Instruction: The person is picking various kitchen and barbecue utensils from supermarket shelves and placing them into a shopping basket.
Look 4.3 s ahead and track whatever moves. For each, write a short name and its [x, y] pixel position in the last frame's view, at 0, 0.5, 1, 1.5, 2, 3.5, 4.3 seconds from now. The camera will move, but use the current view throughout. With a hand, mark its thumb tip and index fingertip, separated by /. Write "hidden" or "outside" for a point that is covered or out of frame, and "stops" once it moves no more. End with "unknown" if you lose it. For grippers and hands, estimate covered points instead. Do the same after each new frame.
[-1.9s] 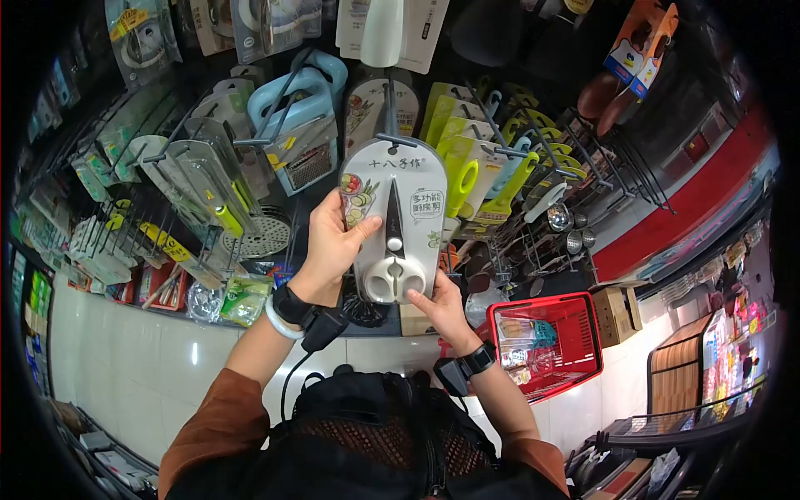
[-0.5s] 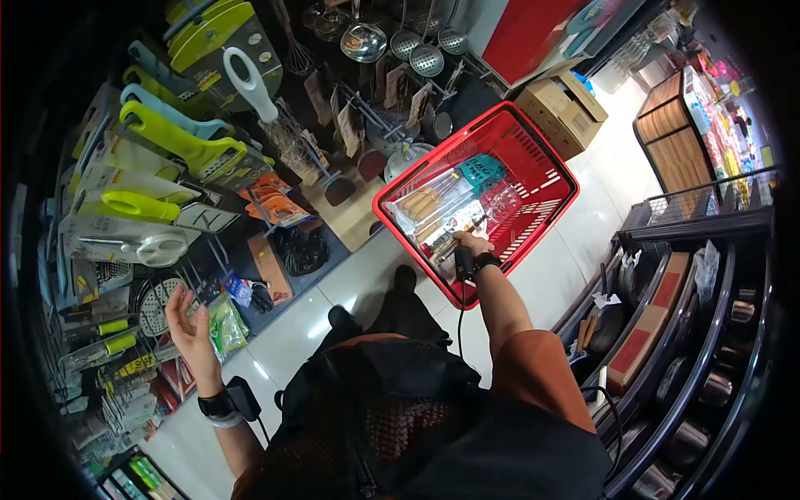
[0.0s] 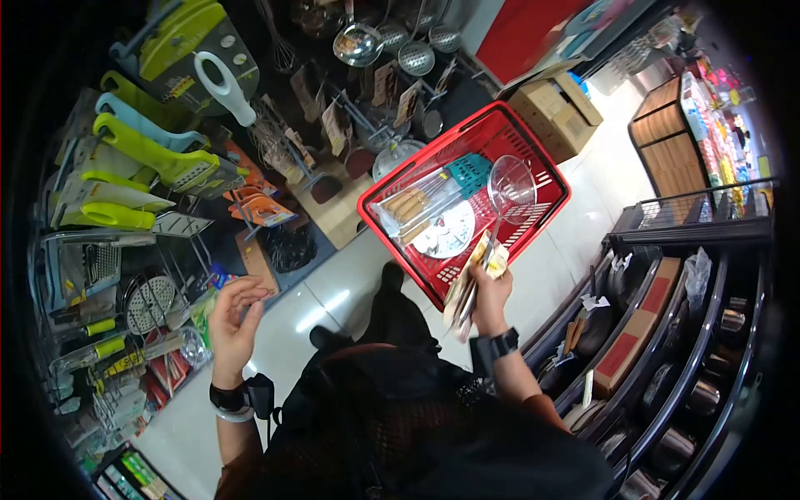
wire skimmer with a cardboard label: [490, 244] [286, 370] [232, 381] [232, 370] [264, 348] [219, 278] [219, 257]
left hand: [264, 301]/[256, 277] [220, 382]/[186, 329] [197, 400]/[183, 379] [207, 388]/[199, 371] [214, 397]/[208, 373] [184, 294]/[168, 286] [183, 296]/[189, 278]
right hand: [470, 265]/[487, 256] [350, 406]/[369, 373] [316, 397]/[340, 361] [263, 395]/[265, 369] [250, 349]/[253, 333] [194, 259]/[194, 245] [332, 306]/[337, 284]

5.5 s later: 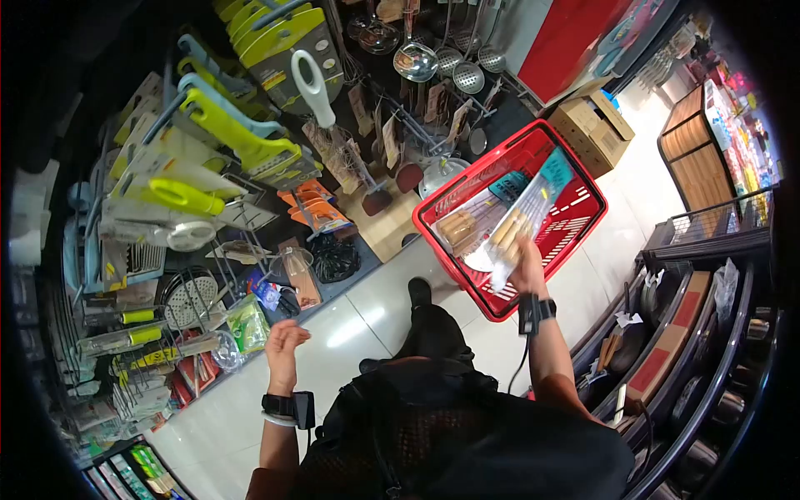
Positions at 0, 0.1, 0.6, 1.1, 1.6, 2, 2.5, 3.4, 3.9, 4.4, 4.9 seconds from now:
teal pack of BBQ skewers: [528, 215] [537, 217] [270, 307] [237, 411] [189, 387] [182, 368] [181, 351] [172, 326] stops
left hand: [291, 325]/[293, 318] [305, 331]/[306, 321] [260, 421]/[233, 387] [247, 438]/[238, 431] [165, 404]/[162, 401] [159, 379]/[156, 377] [149, 361]/[147, 359] [187, 375]/[194, 367] [306, 390]/[320, 380] [406, 346]/[419, 337] [433, 274]/[443, 266]
right hand: [514, 232]/[507, 221] [495, 269]/[494, 252] [334, 410]/[320, 387] [193, 438]/[197, 435] [170, 397]/[177, 394] [157, 378]/[164, 375] [150, 360]/[157, 359] [171, 388]/[169, 376] [333, 416]/[338, 400] [447, 336]/[447, 326] [464, 219]/[463, 230]

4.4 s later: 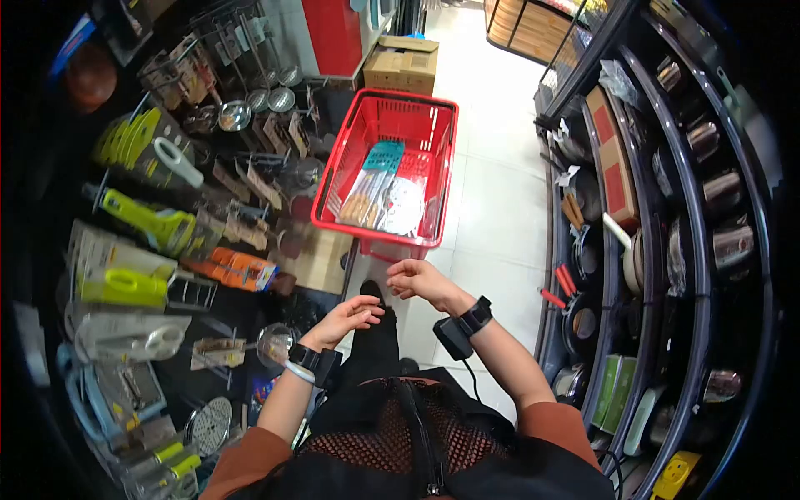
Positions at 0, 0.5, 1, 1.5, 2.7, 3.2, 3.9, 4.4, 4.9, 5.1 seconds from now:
teal pack of BBQ skewers: [372, 182] [370, 181] [374, 174] [347, 182] outside [249, 495] [237, 473] [229, 465] stops
left hand: [369, 308]/[378, 297] [346, 242]/[353, 234] [346, 231]/[341, 220] [380, 243]/[362, 223] outside outside [214, 495]/[215, 494] [254, 492]/[240, 488] [300, 433]/[295, 417] [340, 381]/[338, 363]
right hand: [391, 274]/[388, 270] [358, 202]/[365, 211] [378, 183]/[379, 182] [408, 236]/[399, 224] outside outside [215, 492]/[221, 487] outside unknown

